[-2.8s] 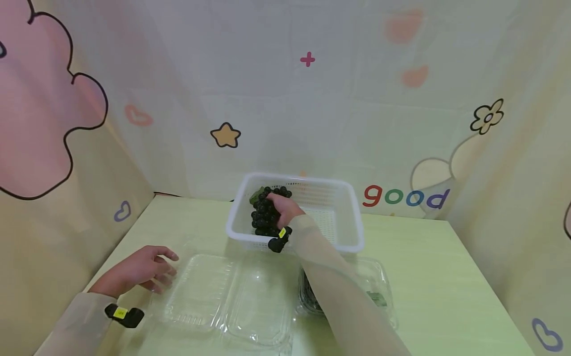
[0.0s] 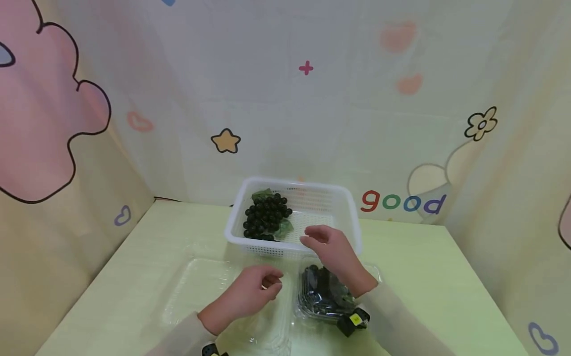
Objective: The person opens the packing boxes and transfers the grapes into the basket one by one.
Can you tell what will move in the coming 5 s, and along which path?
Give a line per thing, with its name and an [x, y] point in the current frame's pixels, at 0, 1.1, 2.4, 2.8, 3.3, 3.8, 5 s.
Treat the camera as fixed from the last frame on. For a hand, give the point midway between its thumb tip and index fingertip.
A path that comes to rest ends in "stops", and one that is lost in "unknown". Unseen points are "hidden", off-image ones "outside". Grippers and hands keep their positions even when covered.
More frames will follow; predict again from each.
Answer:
dark grape bunch with large leaf: [328, 293] [328, 293] [328, 293] [328, 293] [328, 293] [328, 293] [342, 298]
left hand: [286, 275] [299, 287] [299, 288] [300, 288] [300, 288] [300, 289] [309, 293]
right hand: [304, 230] [311, 293] [305, 291] [310, 294] [345, 301] [363, 303] [376, 297]

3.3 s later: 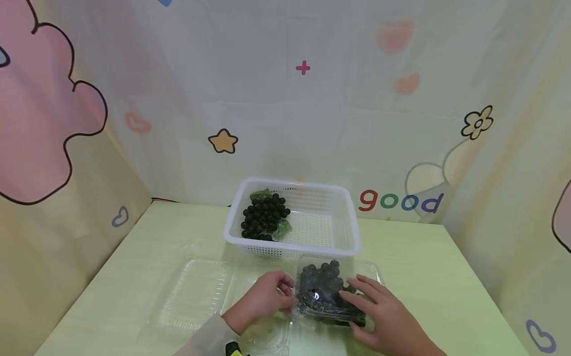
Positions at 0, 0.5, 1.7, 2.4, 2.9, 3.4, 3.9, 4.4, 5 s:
dark grape bunch with large leaf: [332, 293] [332, 293] [338, 296] [364, 296] [374, 291] [383, 287] [387, 287] [393, 287] [400, 287]
clear plastic clamshell box: [339, 292] [339, 292] [344, 293] [366, 290] [377, 285] [385, 282] [389, 281] [395, 280] [399, 278]
left hand: [298, 288] [299, 288] [307, 293] [336, 300] [351, 298] [359, 294] [363, 291] [368, 289] [371, 286]
right hand: [343, 301] [362, 302] [374, 296] [396, 281] [403, 274] [408, 270] [404, 271] [413, 260] [411, 237]

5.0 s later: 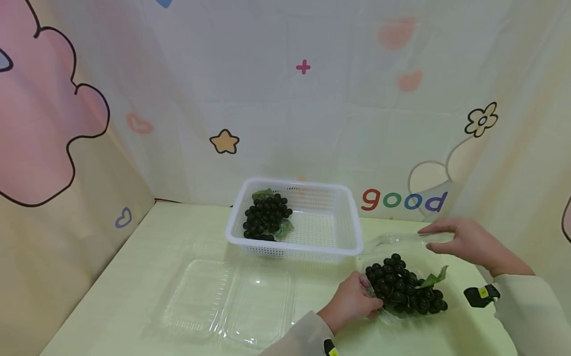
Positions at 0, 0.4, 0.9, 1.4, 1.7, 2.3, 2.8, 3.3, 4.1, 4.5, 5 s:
dark grape bunch with large leaf: [402, 288] [404, 290] [401, 296] [390, 300] [382, 302] [369, 300] [366, 302] [364, 303] [364, 303] [364, 303] [356, 305]
clear plastic clamshell box: [402, 278] [405, 274] [405, 272] [401, 275] [396, 278] [389, 285] [388, 290] [386, 292] [386, 292] [386, 294] [379, 301]
left hand: [374, 286] [373, 285] [363, 281] [349, 278] [342, 276] [327, 269] [331, 269] [329, 270] [325, 288] [335, 304] [326, 296]
right hand: [414, 237] [413, 222] [416, 213] [418, 218] [418, 225] [415, 241] [411, 252] [409, 254] [390, 269] [385, 279] [382, 286]

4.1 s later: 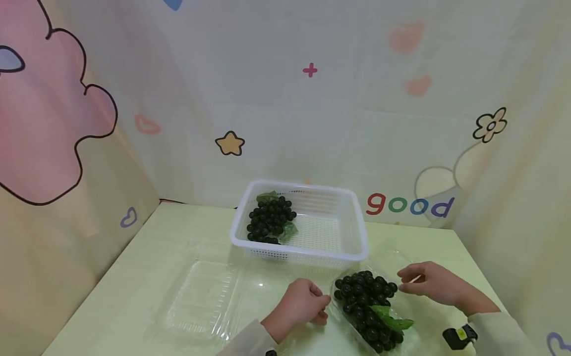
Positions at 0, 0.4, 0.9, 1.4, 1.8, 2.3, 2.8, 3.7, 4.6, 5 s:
dark grape bunch with large leaf: [368, 309] [368, 309] [360, 310] [349, 307] [344, 304] [340, 304] stops
clear plastic clamshell box: [391, 299] [391, 300] [384, 307] [376, 310] [374, 313] [372, 315] stops
left hand: [330, 293] [339, 309] [330, 301] [318, 289] [315, 285] stops
right hand: [395, 274] [391, 284] [387, 292] [378, 297] [373, 298] [371, 298] [370, 287] [363, 283] [353, 287] [339, 289]

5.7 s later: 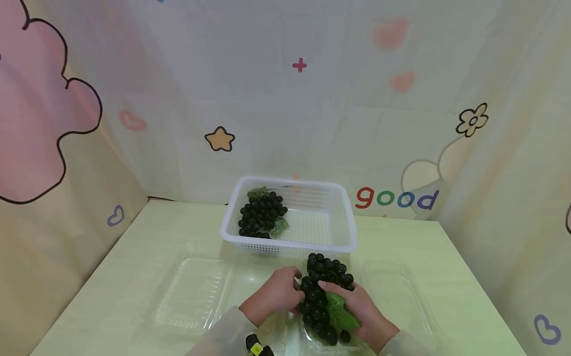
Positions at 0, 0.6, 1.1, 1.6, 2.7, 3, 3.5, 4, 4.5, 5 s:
dark grape bunch with large leaf: [327, 299] [325, 298] [326, 298] [326, 296] [333, 288] [335, 284] [342, 271] [345, 253] [343, 227] [339, 204]
right hand: [325, 272] [326, 266] [323, 266] [325, 267] [335, 264] [338, 262] [342, 252] [345, 234] [346, 211] [341, 189]

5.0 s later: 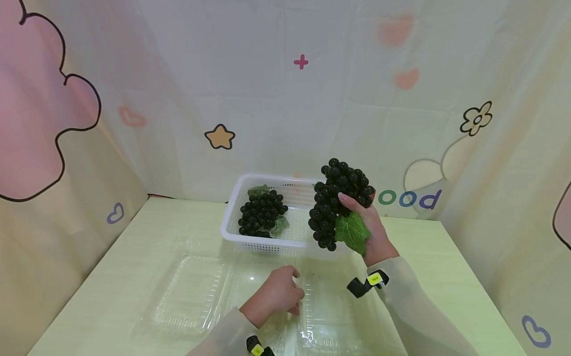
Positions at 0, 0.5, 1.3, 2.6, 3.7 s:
dark grape bunch with large leaf: [340, 204] [331, 197] [320, 203] [308, 218] [304, 219]
right hand: [343, 189] [335, 185] [330, 187] [313, 205] [314, 200]

